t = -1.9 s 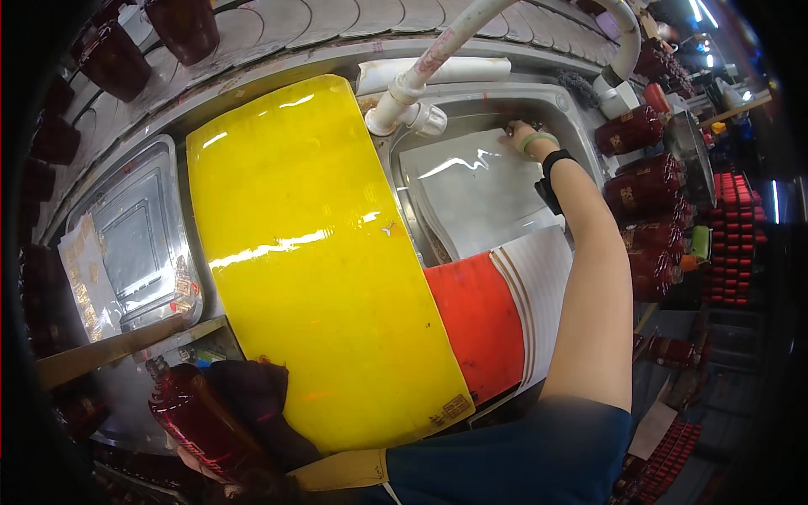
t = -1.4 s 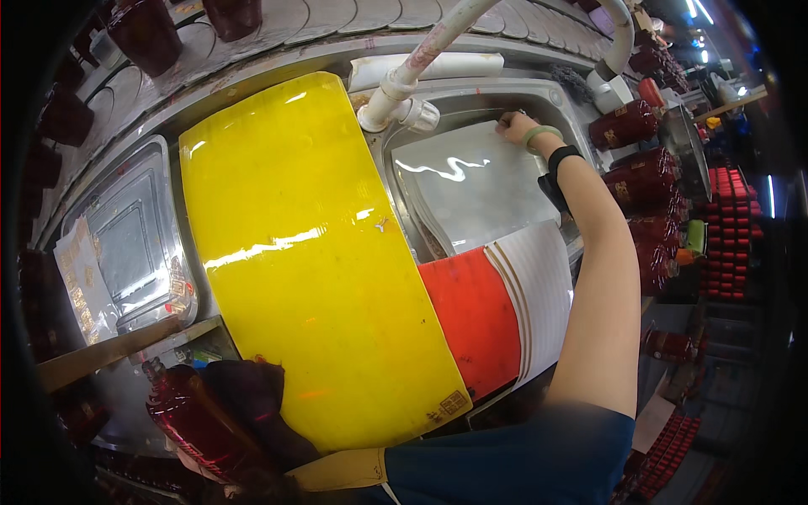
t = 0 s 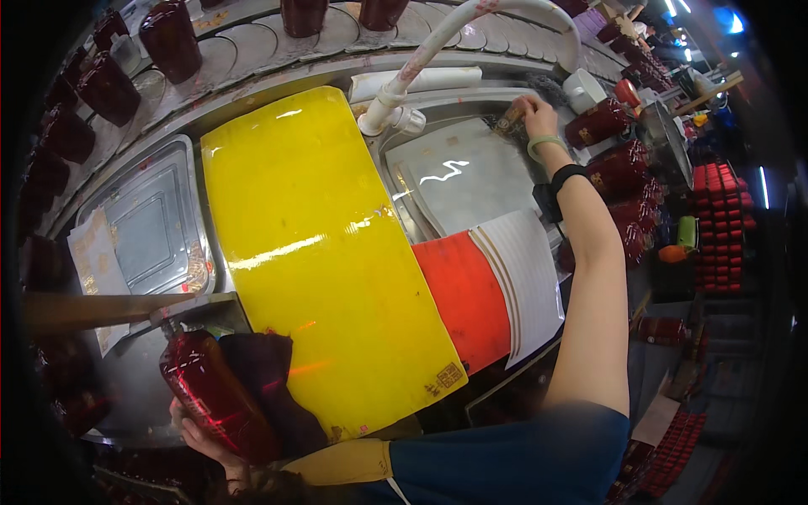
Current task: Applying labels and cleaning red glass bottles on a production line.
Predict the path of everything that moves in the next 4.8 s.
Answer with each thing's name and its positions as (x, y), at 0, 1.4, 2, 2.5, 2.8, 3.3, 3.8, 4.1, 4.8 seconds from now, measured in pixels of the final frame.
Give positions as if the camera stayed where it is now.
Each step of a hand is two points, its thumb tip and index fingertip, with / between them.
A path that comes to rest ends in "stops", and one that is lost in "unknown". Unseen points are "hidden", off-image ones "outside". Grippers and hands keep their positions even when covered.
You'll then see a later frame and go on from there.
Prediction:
gold patterned label strip with round emblem: (508, 120) (266, 353) (276, 465) (274, 468) (237, 415) (244, 402) stops
dark flat scraper: hidden (417, 313) (385, 416) (328, 448) (300, 400) (304, 389) (306, 384) stops
left hand: (180, 419)/(178, 395) (243, 423)/(232, 380) (263, 465)/(254, 424) (239, 478)/(220, 450) (210, 432)/(194, 393) (214, 414)/(197, 374) (214, 406)/(203, 373) stops
right hand: (518, 101)/(515, 101) (425, 259)/(365, 225) (331, 394)/(300, 356) (301, 470)/(306, 454) (267, 416)/(278, 401) (267, 403)/(280, 392) (269, 393)/(280, 384) stops

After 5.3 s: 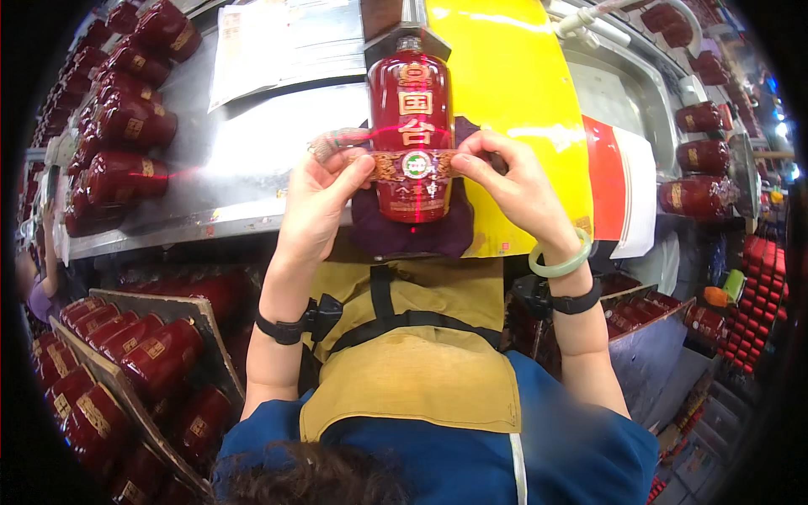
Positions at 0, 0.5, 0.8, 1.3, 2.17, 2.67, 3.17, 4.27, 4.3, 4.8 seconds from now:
left hand: (369, 160)/(365, 134) (364, 159)/(358, 136) (366, 157)/(362, 134) (367, 160)/(362, 136) (367, 161)/(363, 134) (371, 163)/(365, 138) (359, 156)/(341, 126) (406, 172)/(361, 116) (408, 172)/(362, 116) (412, 168)/(362, 112)

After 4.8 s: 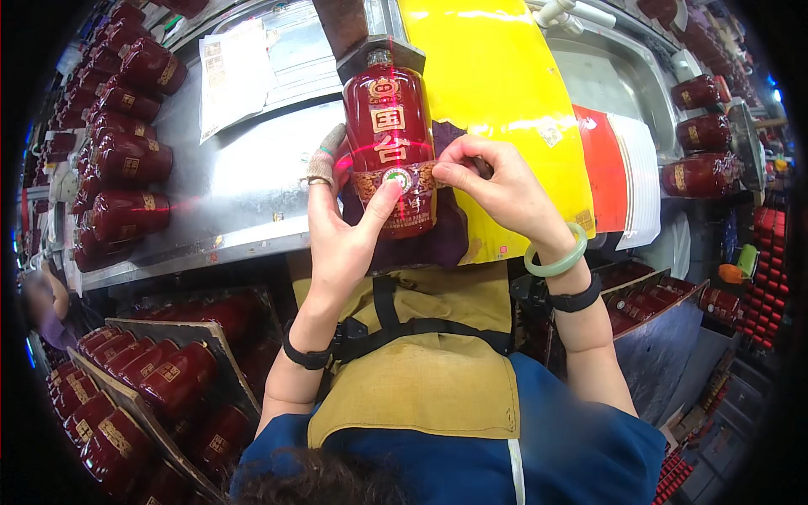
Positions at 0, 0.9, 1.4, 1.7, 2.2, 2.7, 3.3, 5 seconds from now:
dark flat scraper: (480, 165) (385, 159) (479, 176) (472, 183) (471, 169) (475, 183) (478, 175) (466, 176)
left hand: (399, 182)/(347, 130) (405, 180)/(355, 129) (393, 193)/(347, 127) (406, 179)/(357, 123) (395, 171)/(354, 119) (384, 197)/(348, 134) (380, 196)/(348, 136) (393, 228)/(360, 178)
right hand: (435, 173)/(440, 176) (427, 141)/(380, 129) (423, 203)/(447, 139) (416, 206)/(435, 143) (413, 173)/(434, 141) (423, 206)/(436, 154) (453, 173)/(465, 125) (420, 185)/(435, 140)

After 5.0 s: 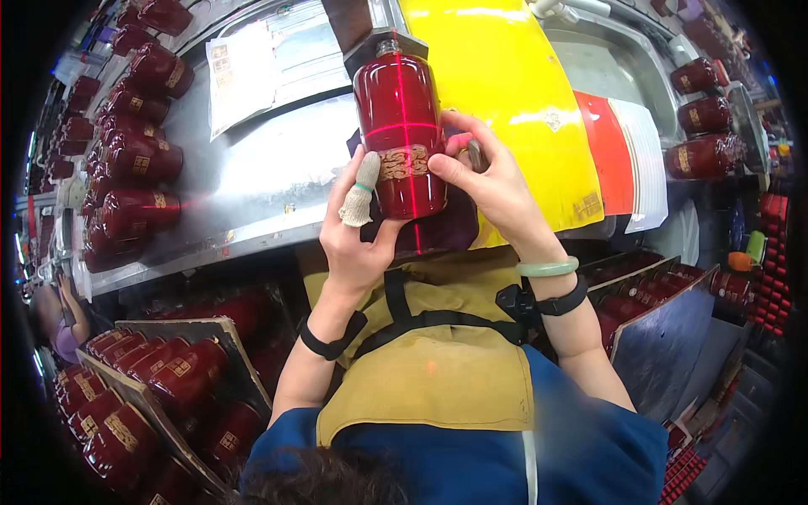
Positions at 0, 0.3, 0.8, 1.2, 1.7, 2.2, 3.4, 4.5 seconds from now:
dark flat scraper: (473, 154) (472, 151) (477, 124) (414, 157) (407, 217) (419, 159) (488, 160) (459, 215)
left hand: (405, 209)/(371, 158) (404, 204)/(375, 156) (447, 216)/(439, 142) (408, 195)/(358, 121) (416, 193)/(375, 135) (411, 197)/(357, 130) (416, 210)/(373, 136) (393, 175)/(370, 138)
right hand: (429, 162)/(442, 122) (419, 161)/(439, 118) (478, 109)/(479, 81) (436, 162)/(420, 154) (442, 219)/(423, 219) (450, 188)/(430, 181) (495, 145)/(504, 121) (465, 194)/(468, 174)

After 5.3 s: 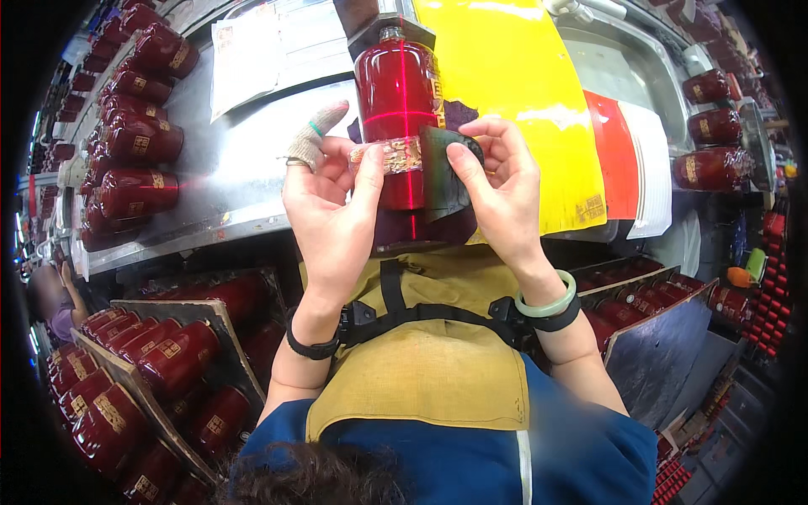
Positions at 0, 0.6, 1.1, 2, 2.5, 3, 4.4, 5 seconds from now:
gold patterned label strip with round emblem: (399, 155) (399, 155) (401, 154) (426, 151) (386, 153) (427, 147) (407, 144) (411, 148)
dark flat scraper: (447, 170) (467, 139) (469, 139) (476, 159) (426, 141) (524, 97) (515, 148) (519, 174)
left hand: (377, 152)/(343, 107) (370, 150)/(351, 127) (362, 151)/(331, 121) (391, 143)/(390, 121) (330, 150)/(360, 107) (427, 195)/(393, 122) (404, 194)/(361, 121) (395, 199)/(344, 125)
right hand: (452, 150)/(460, 131) (414, 137)/(446, 127) (417, 139)/(452, 126) (474, 150)/(482, 129) (412, 141)/(432, 121) (520, 97)/(533, 62) (525, 136)/(533, 109) (510, 159)/(503, 132)

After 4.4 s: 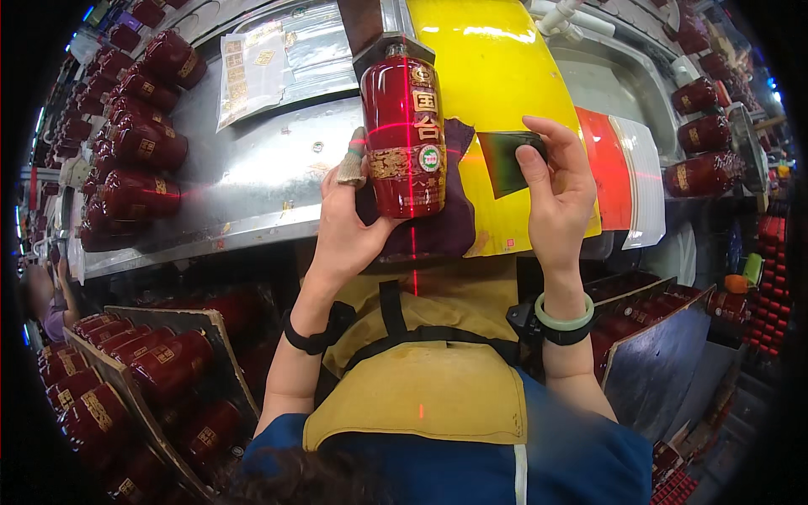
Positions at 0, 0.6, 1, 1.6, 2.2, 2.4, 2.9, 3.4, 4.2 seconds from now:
dark flat scraper: (510, 159) (514, 184) (476, 196) (470, 207) (471, 170) (469, 169) (468, 168) (471, 146) (455, 131)
left hand: (403, 209)/(363, 137) (395, 213)/(347, 139) (391, 175)/(362, 118) (394, 179)/(352, 131) (383, 175)/(361, 135) (379, 174)/(355, 137) (390, 162)/(363, 123) (387, 161)/(363, 126) (417, 211)/(381, 145)
right hand: (519, 147)/(526, 122) (506, 170)/(498, 145) (421, 222)/(468, 134) (422, 214)/(460, 128) (422, 167)/(452, 129) (417, 170)/(451, 130) (416, 168)/(447, 133) (486, 148)/(496, 105) (483, 146)/(476, 125)

